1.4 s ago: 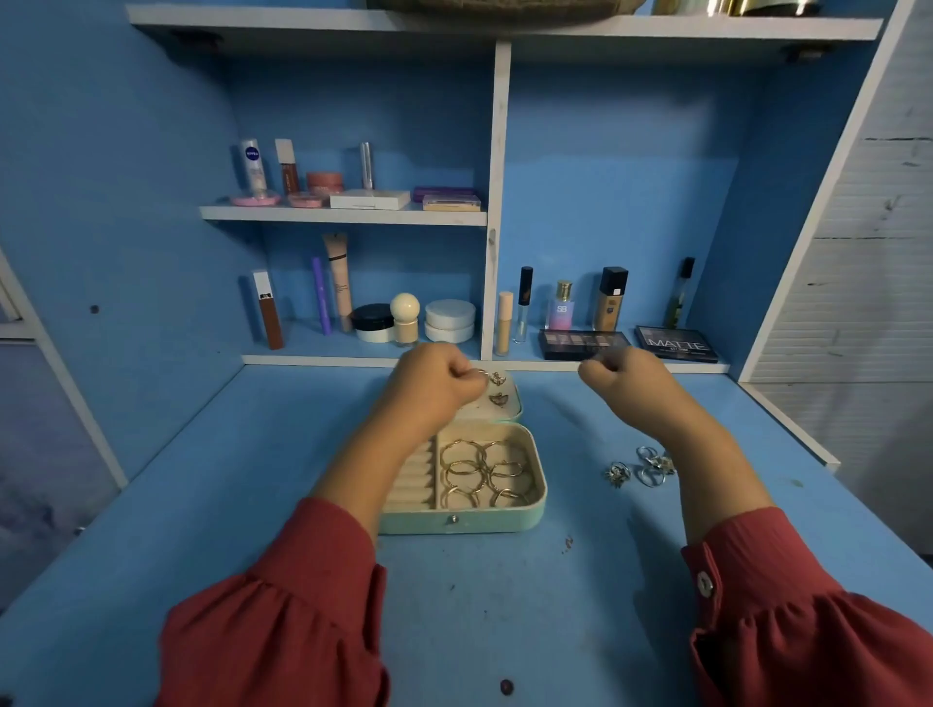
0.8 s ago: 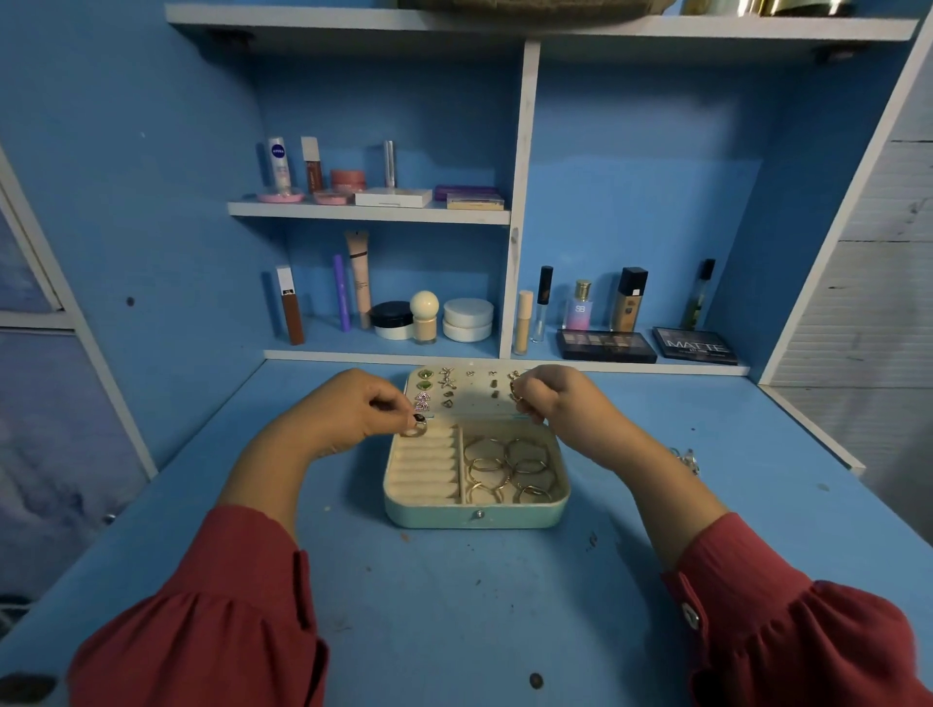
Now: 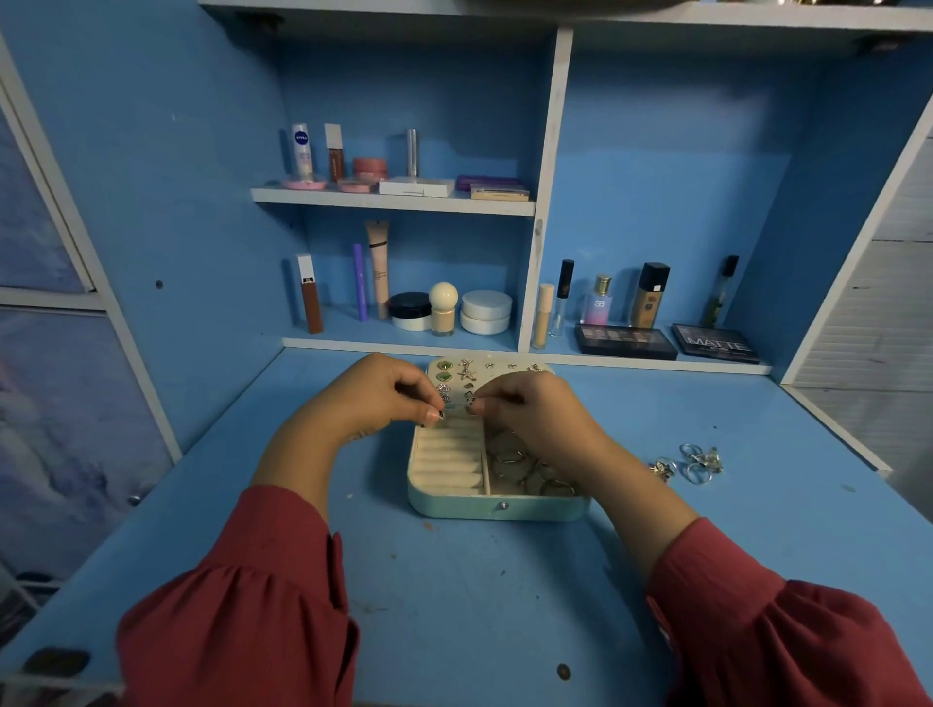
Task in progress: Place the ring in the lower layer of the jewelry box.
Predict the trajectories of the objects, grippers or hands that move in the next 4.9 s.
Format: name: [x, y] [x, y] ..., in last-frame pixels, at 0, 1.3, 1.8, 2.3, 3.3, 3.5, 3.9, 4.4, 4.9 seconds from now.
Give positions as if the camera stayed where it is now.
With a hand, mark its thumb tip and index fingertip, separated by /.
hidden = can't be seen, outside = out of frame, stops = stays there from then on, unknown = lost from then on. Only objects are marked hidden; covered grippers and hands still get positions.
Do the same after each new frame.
slim silver ring: [472, 404] [462, 432] [458, 434] hidden hidden hidden [463, 436] [465, 435] hidden
left hand: [438, 423]/[444, 409] [437, 427]/[445, 419] [439, 428]/[445, 419] [450, 446]/[454, 438] [449, 448]/[455, 441] [450, 443]/[454, 436] [447, 416]/[438, 414] [442, 406]/[447, 408] [591, 422]/[603, 405]
right hand: [475, 399]/[468, 403] [460, 422]/[457, 419] [459, 423]/[458, 421] [460, 423]/[469, 424] [465, 431]/[448, 429] [466, 432]/[450, 432] [482, 429]/[461, 436] [490, 433]/[469, 431] [676, 443]/[682, 437]

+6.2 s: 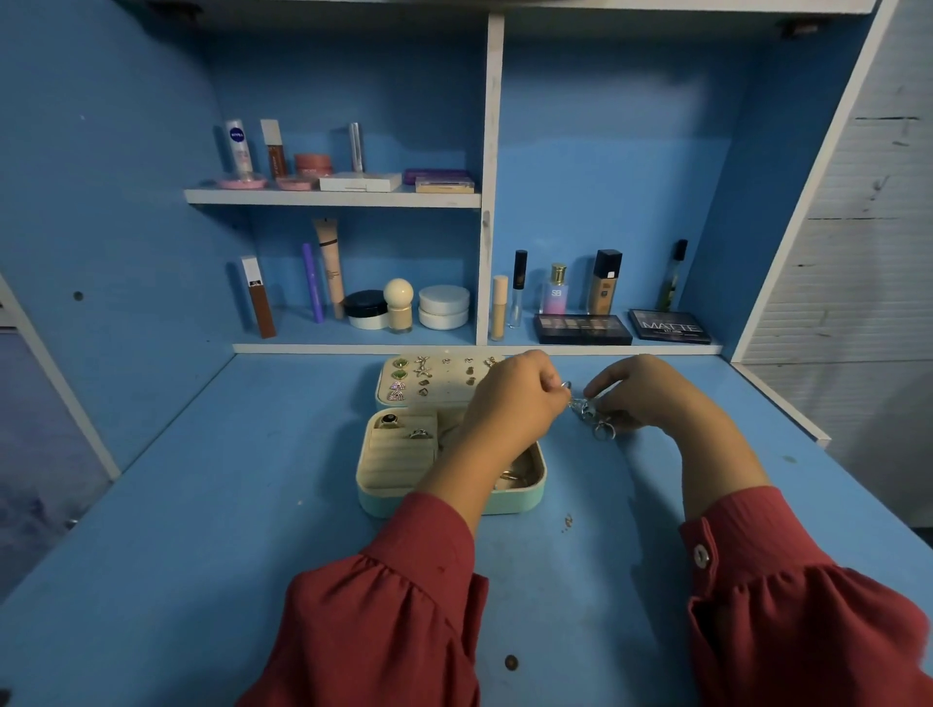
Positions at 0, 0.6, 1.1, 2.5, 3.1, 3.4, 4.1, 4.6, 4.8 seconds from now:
silver flower cluster ring: [566, 386] hidden hidden [396, 407] [388, 430] [384, 442] [381, 450] [374, 451] hidden
silver ring with black gem: [585, 407] [576, 382] [549, 361] [485, 377] [415, 410] [422, 402] [410, 429] stops
left hand: [565, 384]/[556, 389] [544, 365]/[535, 370] [524, 359]/[520, 355] [401, 401]/[403, 392] [386, 444]/[398, 426] [382, 449]/[396, 431] [385, 454]/[390, 439] [393, 445]/[398, 430] [406, 453]/[407, 439]
right hand: [604, 408]/[590, 402] [585, 377]/[586, 372] [562, 361]/[552, 358] [485, 370]/[481, 361] [409, 415]/[411, 409] [415, 406]/[415, 397] [407, 432]/[411, 423] stops

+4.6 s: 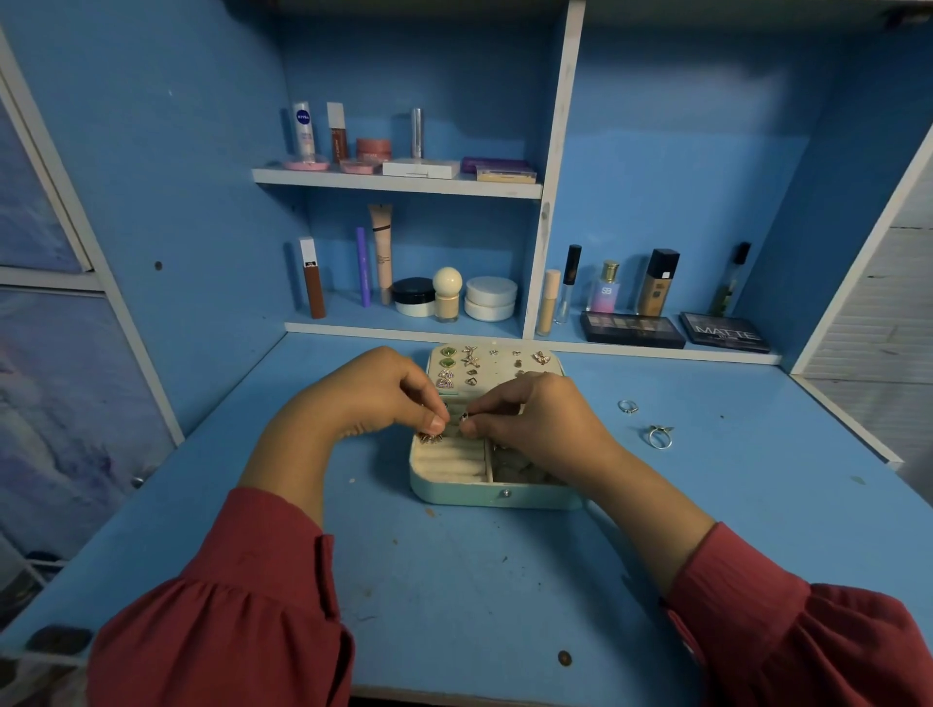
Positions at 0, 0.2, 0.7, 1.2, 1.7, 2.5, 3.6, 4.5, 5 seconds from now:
silver ring with black gem: [465, 417] [464, 419] [463, 433] [465, 436] stops
large ornate silver ring: [659, 436] [659, 436] [659, 436] [659, 436] [659, 436] [659, 436] [659, 436] [652, 435] [663, 416]
left hand: [445, 431]/[452, 418] [457, 441]/[459, 426] [449, 440]/[452, 431] [453, 438]/[456, 432] [453, 446]/[456, 437] [457, 455]/[458, 448] [446, 431]/[450, 421] [607, 399]/[623, 397] [629, 395]/[633, 389]
right hand: [459, 423]/[462, 411] [465, 424]/[464, 413] [464, 437]/[461, 421] [463, 444]/[468, 447] [469, 430]/[467, 425] [461, 435]/[459, 428] [470, 430]/[471, 428] [646, 435]/[650, 429] [658, 417]/[661, 412]

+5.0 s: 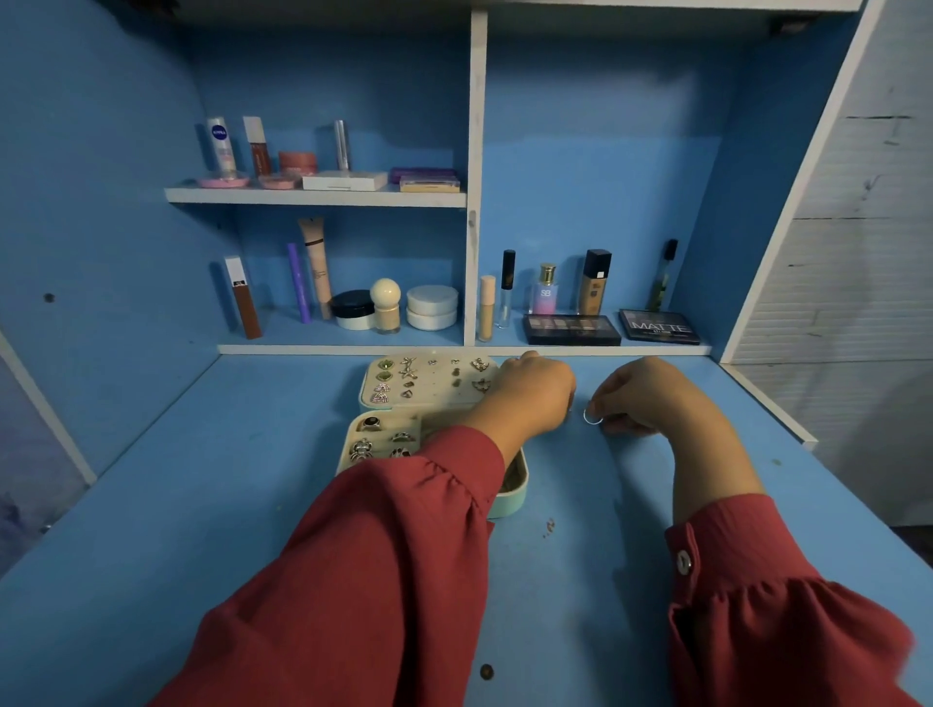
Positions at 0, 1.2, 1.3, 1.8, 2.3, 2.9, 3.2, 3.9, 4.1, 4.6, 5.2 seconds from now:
large ornate silver ring: [593, 415] [457, 393] [456, 393] [446, 401] [388, 459] [388, 473] [382, 486] stops
left hand: [563, 396]/[569, 390] [358, 466]/[353, 462] [354, 467]/[352, 466] [358, 473]/[360, 469] [356, 476]/[360, 468] [357, 476]/[363, 468] [357, 478]/[362, 468] [358, 477]/[364, 469] [357, 477]/[362, 469] [357, 477]/[362, 467] [363, 473]/[367, 462]
right hand: [591, 416]/[595, 411] [461, 398]/[464, 386] [458, 399]/[461, 387] [452, 407]/[451, 391] [392, 471]/[391, 448] [387, 458]/[384, 463] [383, 481]/[377, 470] [375, 479]/[368, 465] [374, 483]/[363, 463] [374, 480]/[369, 468] [399, 441]/[389, 434]

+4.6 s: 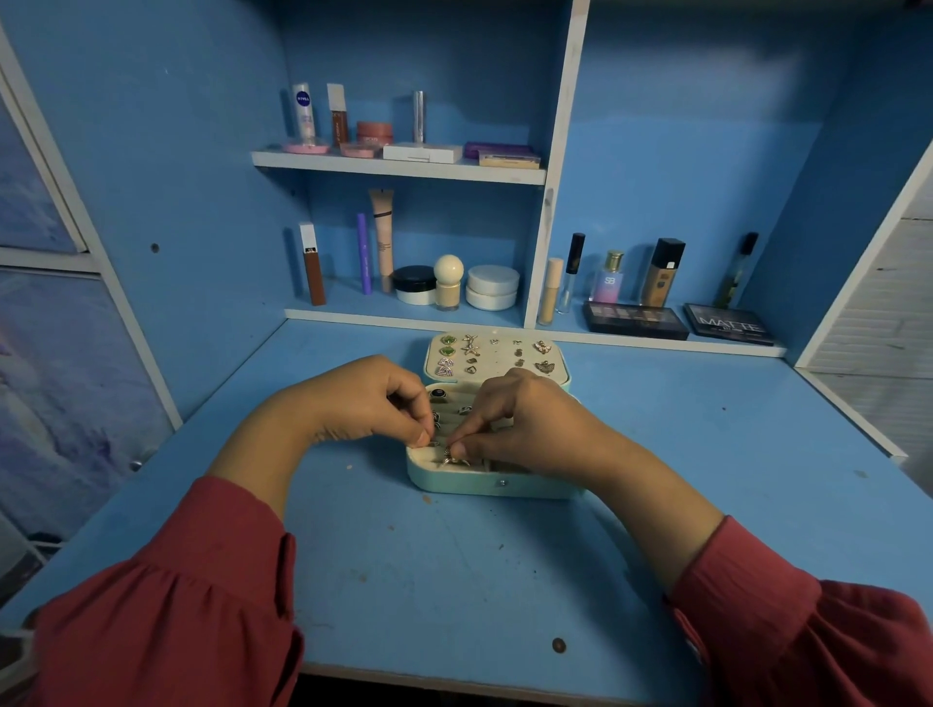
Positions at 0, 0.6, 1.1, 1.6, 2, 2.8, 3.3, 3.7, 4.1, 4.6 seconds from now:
mint green jewelry box: [496, 430] [496, 430] [496, 430] [496, 430] [496, 430] [496, 430] [498, 419] [499, 415] [500, 412] [503, 426]
left hand: [426, 445]/[434, 435] [433, 441]/[440, 430] [461, 458]/[467, 441] [459, 413]/[471, 399] [438, 384]/[445, 377] [431, 353]/[437, 350] [441, 313]/[441, 333] [422, 317]/[434, 303] [430, 344]/[435, 341] [420, 380]/[430, 369]
right hand: [445, 449]/[440, 437] [469, 413]/[460, 406] [459, 420]/[458, 413] [478, 403]/[459, 397] [486, 392]/[463, 384] [574, 360]/[558, 356] [578, 366]/[559, 357] [572, 361]/[560, 353] [565, 365]/[565, 363] [576, 386]/[574, 379]

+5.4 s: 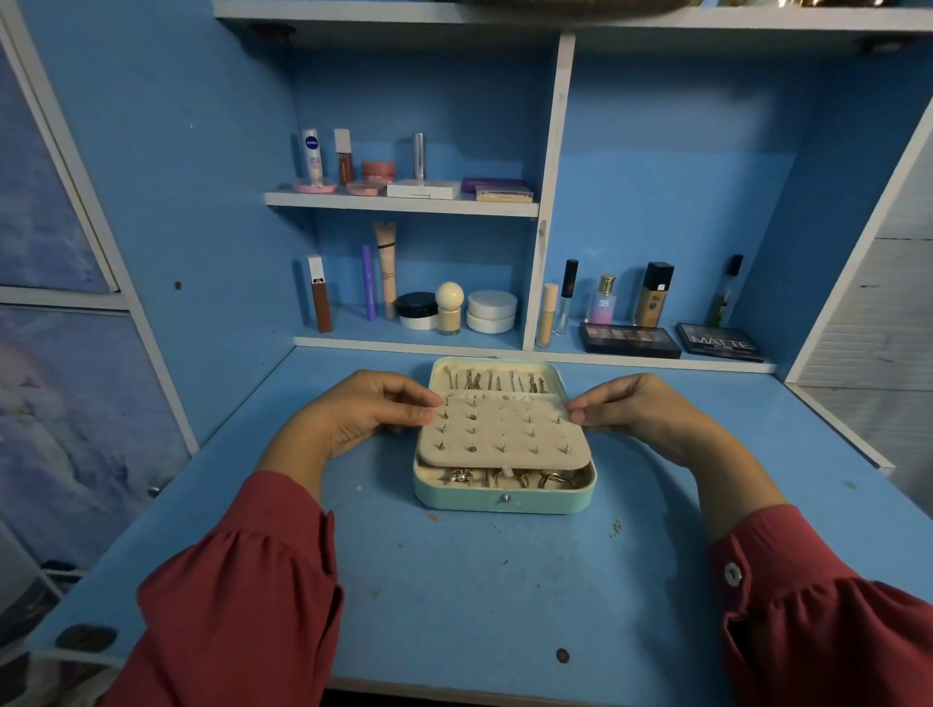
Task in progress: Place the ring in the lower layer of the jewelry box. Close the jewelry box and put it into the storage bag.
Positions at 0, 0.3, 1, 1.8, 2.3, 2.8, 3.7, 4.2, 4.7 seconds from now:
mint green jewelry box: [503, 443] [502, 444] [504, 442] [504, 410] [506, 410] [507, 423] [509, 435] [528, 400] [528, 389]
left hand: [430, 423]/[440, 406] [431, 424]/[432, 396] [431, 384]/[425, 405] [429, 367]/[435, 354] [423, 347]/[430, 360] [424, 353]/[428, 367] [432, 397]/[437, 404] [459, 356]/[462, 365] [480, 373]/[476, 355]
right hand: [574, 420]/[568, 410] [576, 423]/[570, 410] [570, 402]/[558, 406] [570, 381]/[564, 359] [589, 352]/[576, 367] [590, 375]/[580, 377] [588, 411]/[572, 418] [597, 377]/[582, 382] [569, 376]/[575, 368]

